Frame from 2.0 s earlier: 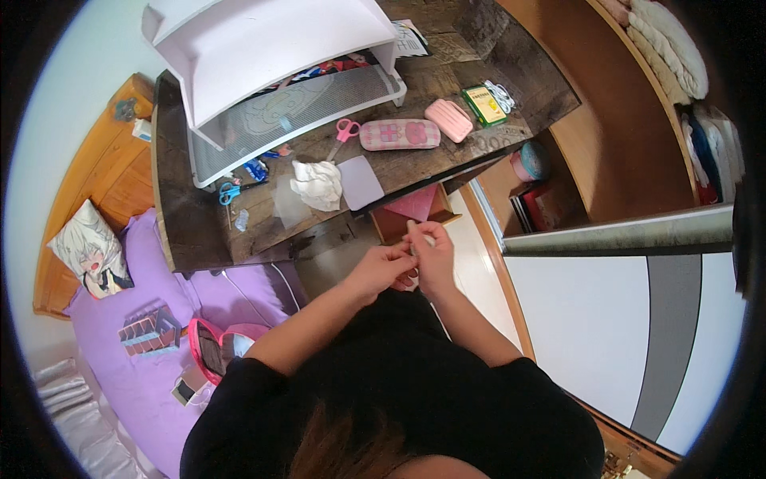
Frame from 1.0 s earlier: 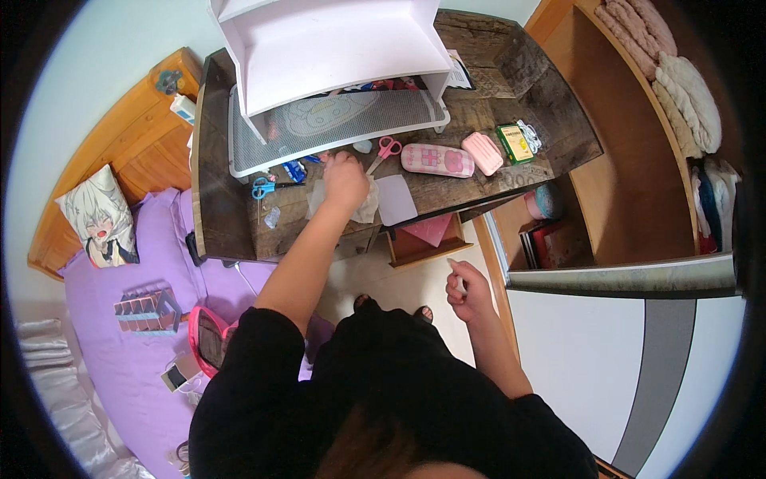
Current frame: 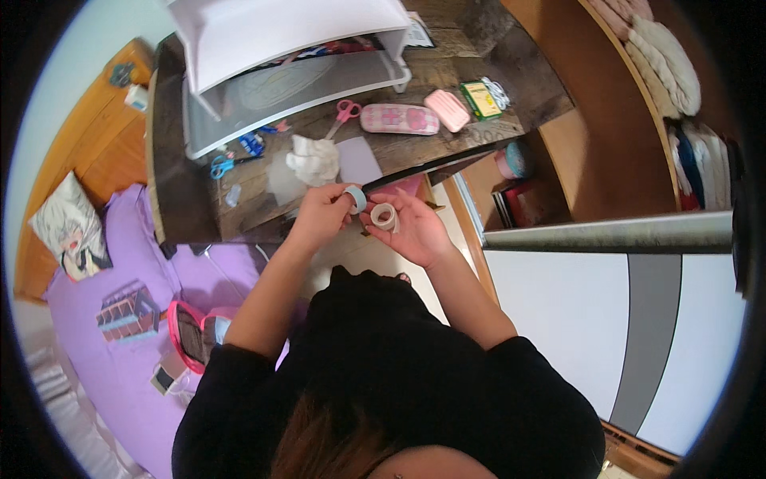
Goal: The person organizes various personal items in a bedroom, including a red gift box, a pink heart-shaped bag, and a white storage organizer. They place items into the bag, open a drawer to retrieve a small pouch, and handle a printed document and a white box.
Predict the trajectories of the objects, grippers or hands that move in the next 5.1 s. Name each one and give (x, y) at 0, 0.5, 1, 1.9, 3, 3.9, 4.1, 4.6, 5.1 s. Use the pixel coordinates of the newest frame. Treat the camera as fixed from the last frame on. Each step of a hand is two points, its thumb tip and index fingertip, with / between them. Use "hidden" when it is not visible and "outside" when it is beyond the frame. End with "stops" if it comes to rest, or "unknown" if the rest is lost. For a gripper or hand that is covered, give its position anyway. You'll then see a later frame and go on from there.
white tape roll: (383, 216) (351, 237) (389, 218) (319, 218) hidden hidden hidden hidden hidden
light blue tape roll: (354, 199) (358, 224) (396, 208) (324, 229) hidden hidden hidden hidden hidden
dark desk drawer: (304, 221) (304, 221) (305, 217) (309, 247) (307, 252) (291, 271) stops
blue-handled scissors: (225, 165) (225, 165) (225, 165) (225, 165) (225, 165) (301, 318) hidden hidden hidden
left hand: (353, 198)/(361, 193) (301, 240)/(302, 239) (285, 226)/(286, 226) (321, 306)/(315, 299) (315, 310)/(312, 302) (316, 327)/(291, 313) (299, 346)/(289, 330) (268, 347)/(270, 342) (260, 350)/(259, 350)
right hand: (406, 188)/(377, 198) (347, 221)/(338, 226) (387, 215)/(381, 203) (314, 228)/(313, 220) (266, 173)/(260, 170) (332, 280)/(311, 293) (315, 303)/(296, 308) (321, 273)/(310, 264) (331, 267)/(324, 256)

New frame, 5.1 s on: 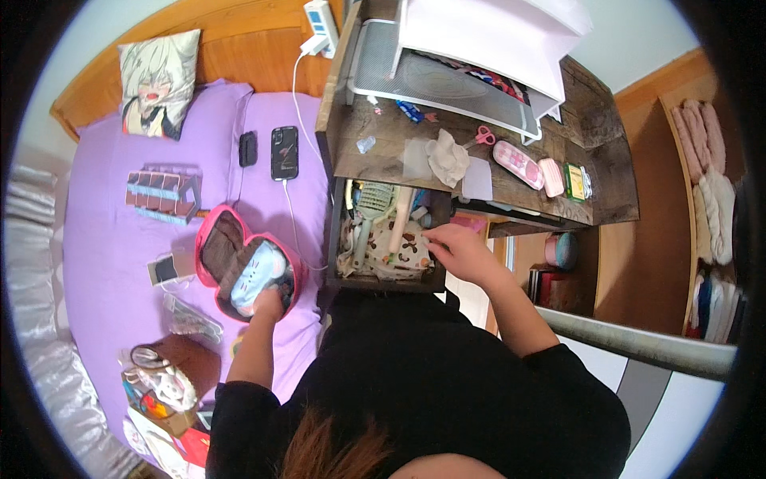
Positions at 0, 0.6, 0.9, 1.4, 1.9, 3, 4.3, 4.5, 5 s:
thin metal tweezers: hidden hidden hidden (375, 166) (360, 253) (266, 293) hidden hidden hidden
small white hair clip: (373, 102) (373, 102) (373, 102) (373, 102) (373, 102) (373, 102) (373, 102) (376, 101) (371, 126)
left hand: (281, 296)/(278, 296) (278, 300)/(276, 299) (282, 322)/(281, 322) (316, 282)/(317, 281) (357, 266)/(353, 263) (263, 302)/(265, 303) (291, 293)/(287, 296) (287, 298)/(283, 299) (289, 304)/(286, 303)
right hand: (431, 246)/(428, 235) (403, 179)/(398, 171) (373, 134)/(365, 131) (375, 174)/(368, 171) (371, 237)/(361, 235) (363, 243)/(361, 237) (402, 161)/(403, 159) (382, 122)/(379, 113) (382, 135)/(377, 129)

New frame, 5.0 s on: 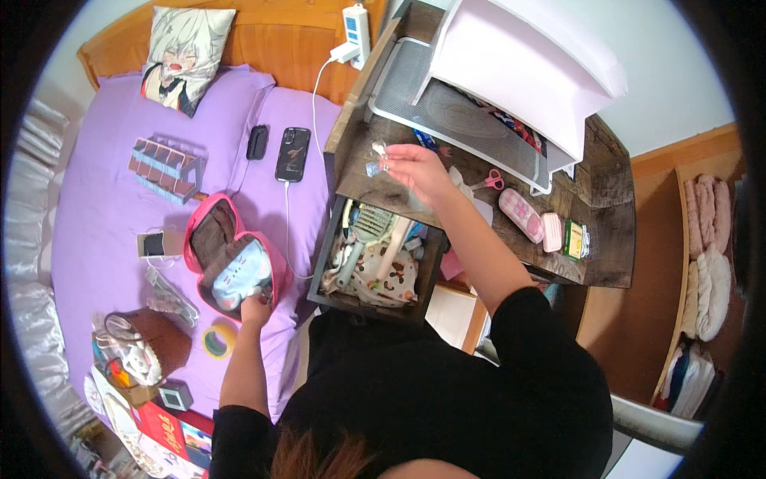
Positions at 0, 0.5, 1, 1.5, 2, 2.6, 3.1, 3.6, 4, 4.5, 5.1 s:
small white hair clip: (381, 150) (261, 284) hidden hidden hidden hidden hidden hidden hidden hidden hidden
orange hair clip: hidden hidden hidden hidden hidden hidden hidden (398, 139) (394, 196) (322, 269) (258, 290)
blue tube: (425, 140) (425, 140) (425, 140) (425, 140) (408, 134) (401, 152) (407, 171) stops
left hand: (267, 304)/(264, 302) (241, 311)/(235, 309) (257, 300)/(255, 299) (263, 268)/(260, 269) (276, 298)/(273, 301) (282, 295)/(278, 298) (287, 320)/(283, 324) (306, 322)/(304, 324) (305, 310)/(305, 314) (323, 282)/(308, 264) (256, 298)/(251, 294)
right hand: (390, 161)/(386, 153) (275, 281)/(265, 276) (296, 261)/(293, 258) (441, 215)/(442, 208) (406, 149)/(413, 136) (409, 167)/(409, 150) (402, 96)/(420, 86) (399, 143)/(403, 130) (413, 172)/(383, 173) (333, 246)/(311, 254) (400, 240)/(388, 245)

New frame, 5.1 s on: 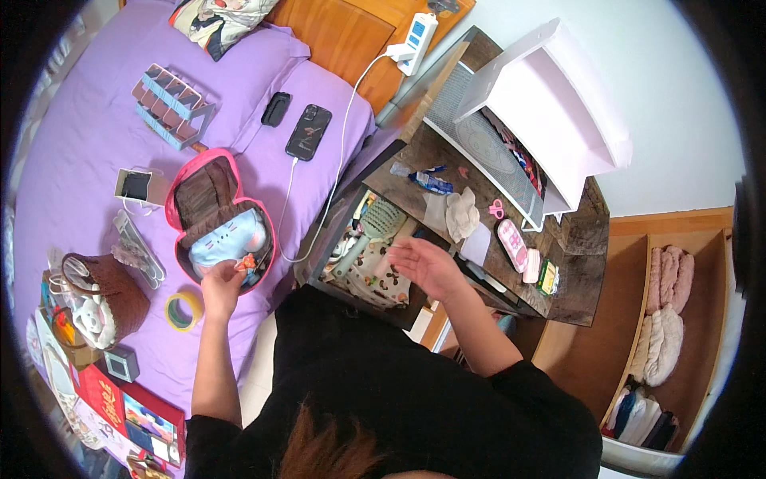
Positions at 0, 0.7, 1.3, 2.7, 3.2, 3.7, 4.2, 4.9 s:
small pink hair clip: (463, 171) (463, 171) (463, 171) hidden (452, 176) (412, 257) hidden hidden
pink-handled scissors: (496, 210) (496, 210) (496, 210) (496, 210) (496, 210) (496, 210) (496, 210) (478, 197)
left hand: (240, 271)/(234, 265) (262, 306)/(259, 305) (313, 295)/(308, 294) (316, 295)/(310, 296) (317, 296)/(313, 296) (402, 264)/(402, 253) (229, 270)/(224, 272) (318, 260)/(309, 258)
right hand: (414, 241)/(399, 244) (423, 186)/(431, 169) (475, 236)/(475, 225) (453, 171)/(453, 168) (451, 175)/(458, 174) (410, 264)/(409, 258) (488, 221)/(485, 211) (477, 209)/(479, 204)

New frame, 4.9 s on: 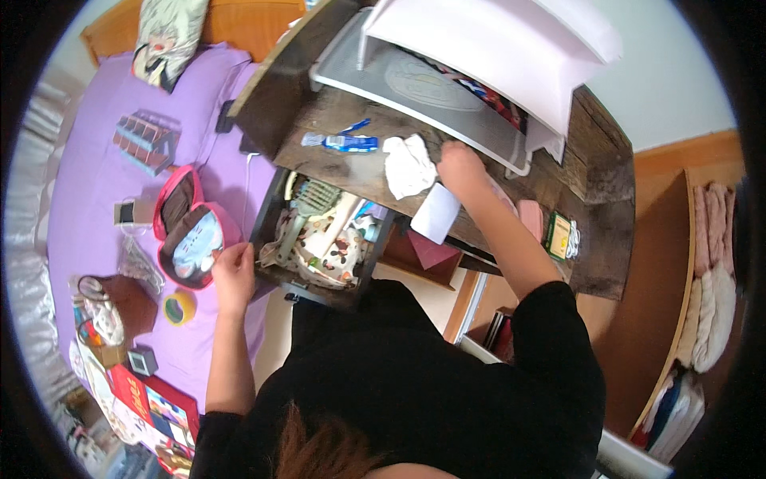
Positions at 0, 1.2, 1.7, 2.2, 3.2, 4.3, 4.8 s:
lavender square compact mirror: (436, 212) (445, 211) (220, 246) (200, 244) (198, 255) hidden hidden
pink plaid glasses case: (503, 198) (503, 198) (503, 198) (503, 198) (482, 185) (189, 244) (202, 237)
left hand: (248, 248)/(245, 248) (211, 259)/(211, 254) (216, 251)/(218, 251) (198, 246)/(205, 247) (245, 229)/(251, 246) (171, 256)/(177, 252) (186, 244)/(190, 245)
right hand: (445, 164)/(448, 158) (441, 224)/(437, 230) (280, 267)/(282, 262) (398, 227)/(399, 227) (477, 212)/(500, 190) (392, 278)/(392, 260) (363, 286)/(366, 274)

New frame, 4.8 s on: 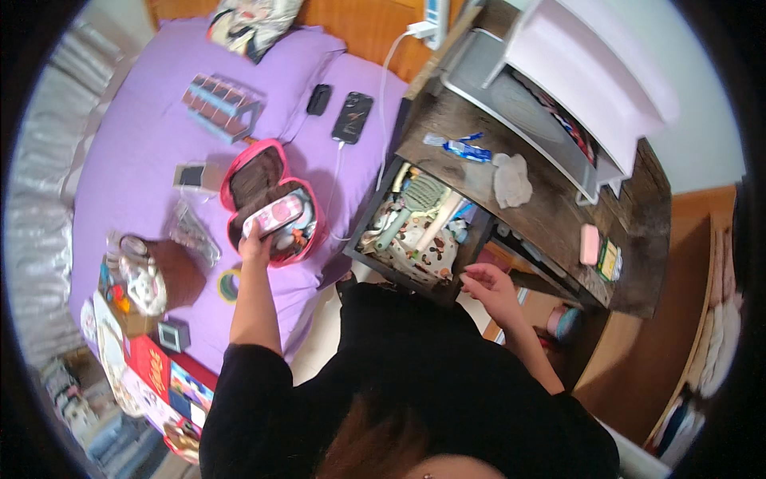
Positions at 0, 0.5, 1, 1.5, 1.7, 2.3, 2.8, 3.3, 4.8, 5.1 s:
pink ribbed power bank: (589, 244) (589, 244) (589, 244) (589, 244) (589, 244) (577, 235) (582, 305) (569, 328) hidden hidden
light blue power bank with cord: hidden hidden hidden hidden hidden hidden hidden (519, 262) (434, 352) (435, 361)
left hand: (254, 220)/(254, 223) (248, 209)/(259, 213) (249, 208)/(262, 212) (248, 218)/(253, 221) (265, 230)/(260, 228) (517, 254)/(508, 247) (513, 239)/(498, 232) (525, 263)/(516, 258) (432, 326)/(424, 323) (439, 368)/(442, 328)
right hand: (465, 280)/(465, 270) (432, 299)/(437, 293) (452, 337)/(456, 334) (532, 294)/(536, 292) (573, 273)/(584, 269) (568, 239)/(586, 229) (588, 295)/(583, 289) (578, 320)/(563, 312) (468, 323)/(407, 335) (461, 344)/(431, 332)

